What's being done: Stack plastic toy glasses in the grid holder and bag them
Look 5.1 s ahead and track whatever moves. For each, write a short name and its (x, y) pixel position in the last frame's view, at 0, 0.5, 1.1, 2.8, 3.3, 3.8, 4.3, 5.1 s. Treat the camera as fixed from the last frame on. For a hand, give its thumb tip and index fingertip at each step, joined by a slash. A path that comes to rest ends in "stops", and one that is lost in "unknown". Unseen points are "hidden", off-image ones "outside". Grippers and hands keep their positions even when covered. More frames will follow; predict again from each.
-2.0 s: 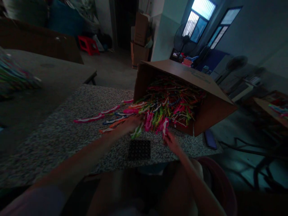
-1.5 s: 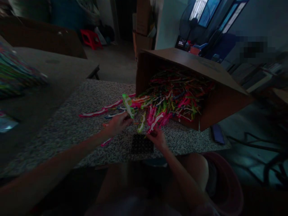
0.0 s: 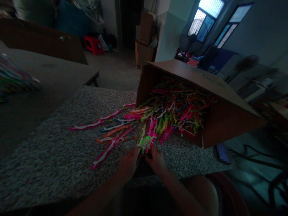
blue and white plastic strip: (111, 128) (111, 128) (111, 128) (176, 149) (171, 141) (155, 143) (154, 142) (154, 145)
blue and white plastic strip: (123, 121) (123, 121) (123, 121) (123, 121) (115, 117) (106, 112) (82, 122) (150, 146)
left hand: (142, 155)/(142, 155) (106, 123)/(108, 124) (107, 122)/(108, 123) (102, 167)/(103, 171) (125, 124)/(121, 125) (114, 124)/(108, 119) (110, 137)/(109, 135) (144, 164)/(146, 158)
right hand: (146, 156)/(146, 149) (139, 120)/(137, 120) (133, 120)/(131, 120) (168, 170)/(171, 163) (162, 158)/(165, 155) (149, 159)/(151, 156) (149, 160)/(150, 158) (149, 164)/(149, 161)

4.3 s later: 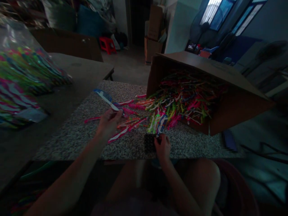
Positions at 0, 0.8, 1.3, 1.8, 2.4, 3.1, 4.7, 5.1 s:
blue and white plastic strip: (107, 101) (158, 127) (157, 126) (157, 126) (157, 126) hidden hidden hidden
pink and white plastic strip: (127, 103) (127, 103) (127, 103) (112, 101) (148, 130) (158, 131) stops
pink and white plastic strip: hidden (137, 107) (137, 107) (145, 100) (169, 130) (164, 129) stops
orange and white plastic strip: (130, 119) (130, 119) (130, 119) (130, 119) (130, 119) (130, 119) (125, 154) (172, 139)
pink and white plastic strip: (118, 135) (118, 135) (118, 135) (118, 135) (118, 135) (118, 135) (103, 149) (131, 134)
left hand: (127, 114)/(126, 114) (153, 141)/(155, 137) (135, 114)/(135, 112) (121, 113)/(117, 110) (153, 143)/(150, 143) (154, 145)/(156, 143) (127, 138)/(129, 136) (134, 153)/(126, 147)
right hand: (157, 139)/(158, 138) (157, 142)/(157, 140) (157, 114)/(156, 113) (155, 108)/(154, 107) (160, 143)/(161, 142) (158, 143)/(159, 143) (143, 159)/(142, 157) (161, 148)/(163, 148)

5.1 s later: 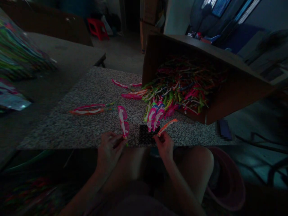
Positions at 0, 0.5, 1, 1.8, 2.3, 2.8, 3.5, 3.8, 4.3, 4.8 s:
orange and white plastic strip: (167, 127) (160, 122) (160, 126) (157, 119) (156, 116) (156, 116) hidden hidden hidden hidden
pink and white plastic strip: (123, 121) (146, 128) (150, 128) (151, 122) (151, 120) (151, 120) hidden hidden hidden hidden
yellow and white plastic strip: hidden hidden hidden (146, 109) (146, 109) (146, 109) (114, 109) (129, 123) (140, 124) (150, 124)
yellow and white plastic strip: hidden hidden hidden hidden (170, 84) (170, 84) (176, 122) (174, 123) (167, 120) (156, 124)
left hand: (127, 141)/(119, 135) (148, 136)/(147, 135) (149, 135)/(150, 135) (147, 134)/(150, 131) (140, 112)/(143, 109) (139, 104)/(143, 105) (125, 128)/(121, 127) (145, 138)/(140, 135) (145, 135)/(145, 132) (146, 136)/(149, 131)
right hand: (156, 136)/(158, 136) (153, 134)/(156, 135) (154, 137)/(155, 134) (154, 136)/(153, 133) (171, 109)/(169, 109) (169, 116)/(166, 117) (167, 137)/(167, 137) (157, 135)/(159, 135) (154, 133)/(156, 132) (153, 136)/(153, 132)

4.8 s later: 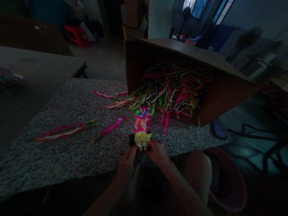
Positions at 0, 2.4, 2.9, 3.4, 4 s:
yellow and white plastic strip: (140, 140) (127, 143) stops
yellow and white plastic strip: (146, 140) (138, 143) stops
green and white plastic strip: hidden (159, 122) (165, 110) (170, 103) (156, 127)
left hand: (137, 153)/(140, 147) (143, 94)/(150, 96) unknown
right hand: (145, 151)/(145, 146) (163, 112)/(157, 112) (165, 109)/(163, 109) (165, 116)/(168, 112) (155, 145)/(159, 140)

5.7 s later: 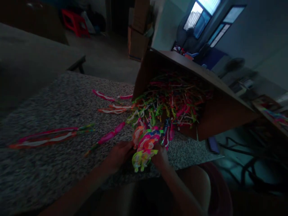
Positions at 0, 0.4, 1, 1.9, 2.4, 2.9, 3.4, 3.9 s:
pink and white plastic strip: (112, 133) (112, 133) (110, 134) (130, 130) (123, 130) (134, 139) (135, 144) (137, 142)
blue and white plastic strip: (166, 132) (166, 132) (170, 131) (169, 132) (167, 135) (169, 148) (166, 155) (165, 151)
left hand: (134, 150)/(135, 148) (122, 149)/(122, 140) (105, 154)/(104, 151) (130, 152)/(127, 152) (127, 152)/(127, 148) (139, 154)/(138, 154) (141, 154)/(143, 155) (148, 121)/(152, 123)
right hand: (150, 151)/(148, 148) (160, 144)/(161, 138) (165, 147)/(166, 146) (152, 152)/(154, 146) (153, 149)/(156, 143) (159, 159)/(160, 153) (163, 162)/(160, 158) (169, 128)/(166, 128)

